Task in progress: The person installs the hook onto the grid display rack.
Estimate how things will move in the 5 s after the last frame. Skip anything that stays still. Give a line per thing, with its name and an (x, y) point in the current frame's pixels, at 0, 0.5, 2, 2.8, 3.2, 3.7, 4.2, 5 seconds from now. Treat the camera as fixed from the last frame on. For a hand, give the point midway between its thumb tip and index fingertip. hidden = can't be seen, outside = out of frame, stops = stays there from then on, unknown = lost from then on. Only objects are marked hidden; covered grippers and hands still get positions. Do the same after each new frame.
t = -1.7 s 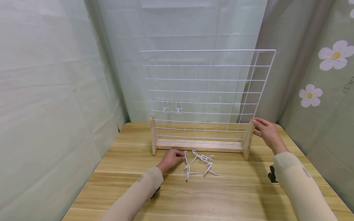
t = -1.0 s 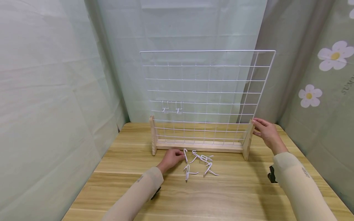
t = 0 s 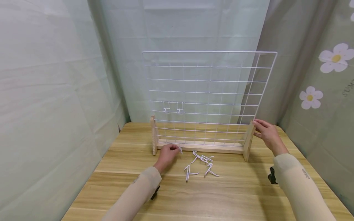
white wire hook: (180, 148) (176, 142) (166, 125) (167, 125) stops
left hand: (174, 150) (169, 143) (160, 127) (162, 126) (162, 127) (162, 126) (163, 128) (163, 130)

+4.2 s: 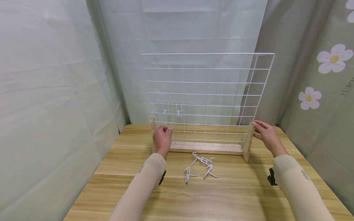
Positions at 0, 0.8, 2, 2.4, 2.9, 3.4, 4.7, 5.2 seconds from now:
left hand: (163, 129) (162, 132) (165, 145) (170, 150) (174, 158) (178, 164) (181, 171) (177, 169)

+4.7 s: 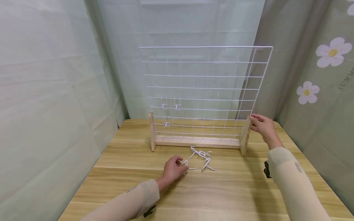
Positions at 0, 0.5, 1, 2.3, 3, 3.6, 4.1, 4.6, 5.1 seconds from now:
white wire hook: (187, 166) (184, 165) (183, 164) (179, 160) stops
left hand: (180, 165) (175, 163) (173, 165) (168, 156) (169, 158) (171, 161) stops

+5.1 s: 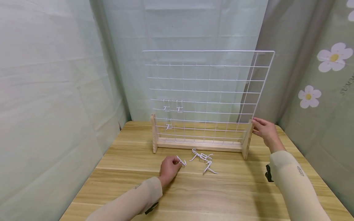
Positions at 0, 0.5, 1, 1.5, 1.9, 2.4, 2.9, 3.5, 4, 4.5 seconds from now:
white wire hook: (181, 161) (181, 161) (182, 161) (180, 157) (178, 153) (178, 147) (178, 141) (178, 134) (179, 129) (179, 126)
left hand: (175, 165) (174, 165) (175, 163) (174, 159) (173, 154) (173, 148) (173, 142) (173, 134) (174, 130) (174, 126)

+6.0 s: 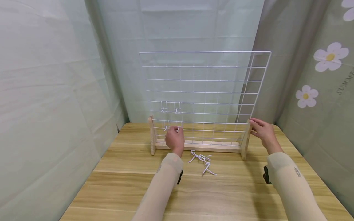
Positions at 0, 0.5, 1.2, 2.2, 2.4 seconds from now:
left hand: (173, 129) (173, 132) (166, 139) (144, 128) (143, 119)

